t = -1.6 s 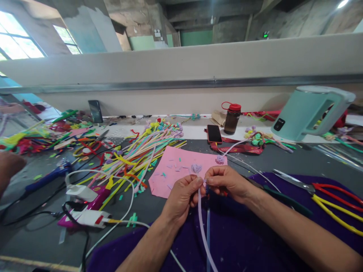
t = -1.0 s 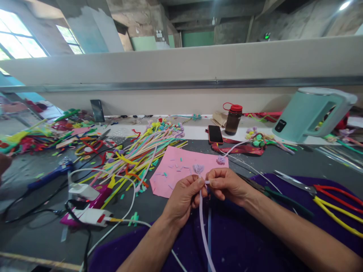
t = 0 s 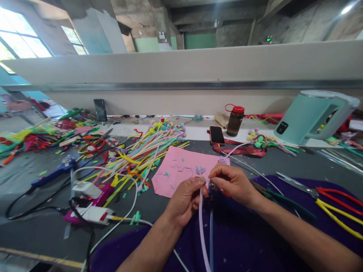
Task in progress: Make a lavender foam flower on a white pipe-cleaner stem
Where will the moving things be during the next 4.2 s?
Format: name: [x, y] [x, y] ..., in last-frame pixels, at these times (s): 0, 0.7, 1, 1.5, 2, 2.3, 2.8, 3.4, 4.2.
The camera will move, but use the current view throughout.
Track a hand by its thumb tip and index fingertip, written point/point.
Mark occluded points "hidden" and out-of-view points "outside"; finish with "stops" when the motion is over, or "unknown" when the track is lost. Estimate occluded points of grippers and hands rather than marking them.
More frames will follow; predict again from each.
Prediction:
lavender foam flower on pipe-cleaner stem: [201, 209] [198, 212] [200, 215] [196, 217] [195, 219] [196, 218] [194, 215] [196, 208] [195, 210]
left hand: [206, 179]/[205, 191] [212, 188]/[213, 196] [216, 195]/[216, 204] [219, 197]/[217, 206] [218, 200]/[218, 207] [219, 199]/[217, 207] [215, 188]/[214, 197] [210, 181]/[210, 186] [211, 183]/[211, 187]
right hand: [213, 180]/[211, 182] [228, 172]/[225, 174] [227, 180]/[226, 182] [227, 185]/[224, 188] [226, 186]/[224, 190] [227, 187]/[224, 192] [232, 175]/[224, 173] [219, 172]/[218, 173] [216, 173]/[217, 180]

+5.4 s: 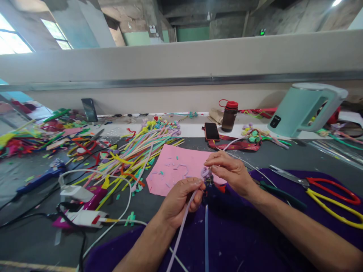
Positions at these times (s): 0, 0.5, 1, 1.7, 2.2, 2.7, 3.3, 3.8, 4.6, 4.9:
lavender foam flower on pipe-cleaner stem: [187, 212] [185, 213] [186, 213] [185, 212] [194, 208] [195, 205] [199, 204] [193, 209] [187, 206] [189, 206]
blue hot glue gun: [208, 192] [208, 192] [208, 192] [208, 192] [208, 192] [208, 192] [208, 192] [208, 192] [214, 188] [245, 160]
left hand: [202, 182]/[205, 189] [199, 178]/[204, 185] [200, 180]/[205, 188] [200, 179]/[205, 186] [199, 179]/[202, 181] [196, 177]/[197, 183] [195, 176]/[197, 179] [198, 178]/[198, 180] [191, 172]/[191, 173] [191, 173]/[192, 173]
right hand: [213, 170]/[205, 166] [213, 165]/[208, 160] [214, 175]/[202, 166] [214, 176]/[201, 168] [211, 165]/[208, 168] [196, 187]/[197, 194] [196, 190]/[195, 202] [211, 173]/[210, 177] [224, 195]/[223, 190] [245, 172]/[232, 166]

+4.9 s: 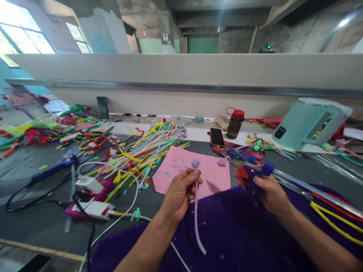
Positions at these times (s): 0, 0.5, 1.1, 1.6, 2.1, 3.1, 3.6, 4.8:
lavender foam flower on pipe-cleaner stem: [196, 204] [204, 202] [208, 203] [207, 204] [207, 204] [207, 204] [187, 196] [174, 193]
blue hot glue gun: [251, 165] [257, 186] [246, 194] [242, 195] [242, 193] [240, 196] [235, 190] [218, 197]
left hand: [199, 173]/[199, 174] [207, 179]/[208, 182] [209, 180]/[209, 182] [209, 180]/[210, 182] [211, 180]/[211, 183] [209, 179]/[209, 184] [186, 165]/[186, 166] [172, 163]/[174, 163]
right hand: [251, 177]/[238, 171] [257, 201]/[240, 193] [248, 211]/[238, 196] [243, 213]/[237, 204] [243, 211]/[240, 213] [240, 214]/[236, 212] [236, 201]/[236, 197] [194, 175]/[194, 173]

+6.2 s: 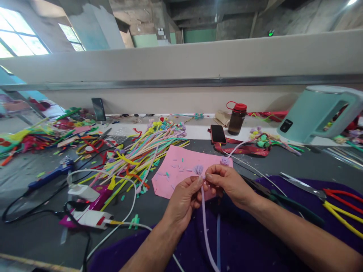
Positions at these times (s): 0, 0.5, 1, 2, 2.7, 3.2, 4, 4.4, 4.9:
lavender foam flower on pipe-cleaner stem: [204, 210] [201, 213] [201, 214] [196, 216] [189, 221] [188, 223] [184, 223] stops
small lavender foam petal: [205, 176] [206, 182] [207, 185] [206, 184] hidden hidden hidden hidden hidden
left hand: [203, 179]/[204, 187] [204, 181]/[204, 189] [205, 182]/[205, 190] [204, 184]/[205, 188] [210, 191]/[212, 198] [210, 192]/[212, 199] [212, 194]/[210, 203] [212, 193]/[211, 201] [209, 192]/[213, 198]
right hand: [206, 176]/[207, 179] [208, 180]/[210, 187] [209, 182]/[211, 187] [211, 185]/[207, 186] [224, 180]/[222, 183] [221, 183]/[218, 185] stops

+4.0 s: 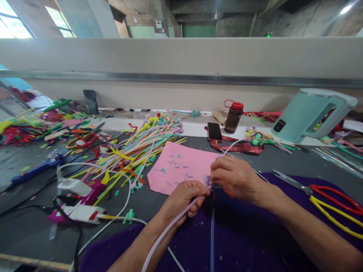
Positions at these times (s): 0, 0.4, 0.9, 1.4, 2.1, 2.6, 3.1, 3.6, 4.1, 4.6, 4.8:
lavender foam flower on pipe-cleaner stem: [180, 216] [179, 216] [178, 216] [176, 212] [178, 212] [181, 206] [192, 202] [199, 203] [192, 205] [193, 208] [193, 209]
left hand: [208, 189]/[205, 197] [207, 188]/[207, 195] [205, 187]/[208, 192] [202, 186]/[206, 189] [201, 184]/[205, 188] [192, 175]/[196, 179] [190, 175]/[194, 176] [197, 178]/[200, 179] [192, 176]/[192, 178] [197, 177]/[194, 183] [199, 178]/[195, 184]
right hand: [216, 178]/[213, 181] [215, 178]/[213, 182] [216, 177]/[213, 179] [223, 166]/[214, 163] [219, 174]/[208, 172] [214, 179]/[211, 181] [196, 196]/[194, 202] [196, 192]/[199, 201] [194, 218]/[197, 227] [229, 206]/[226, 194] [230, 207]/[225, 194]

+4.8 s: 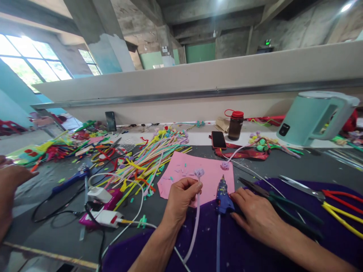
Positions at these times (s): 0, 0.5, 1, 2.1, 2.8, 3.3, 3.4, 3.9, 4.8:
lavender foam flower on pipe-cleaner stem: [198, 212] [197, 212] [199, 214] [199, 215] [197, 215] [197, 215] [197, 215] [195, 216] [167, 208]
blue hot glue gun: [223, 198] [253, 178] [244, 197] [242, 197] [239, 201] [241, 200] [239, 200] [251, 195] [224, 203]
left hand: [202, 183]/[200, 189] [202, 185]/[201, 191] [207, 190]/[206, 194] [206, 190]/[209, 194] [207, 190]/[208, 194] [208, 192]/[209, 195] [208, 191]/[209, 196] [204, 189]/[206, 192] [173, 173]/[174, 175]
right hand: [236, 212]/[230, 199] [260, 190]/[241, 188] [255, 214]/[246, 218] [250, 215]/[249, 219] [248, 223]/[243, 221] [249, 219]/[244, 218] [251, 217]/[242, 216] [255, 213]/[244, 204] [237, 216]/[231, 203]

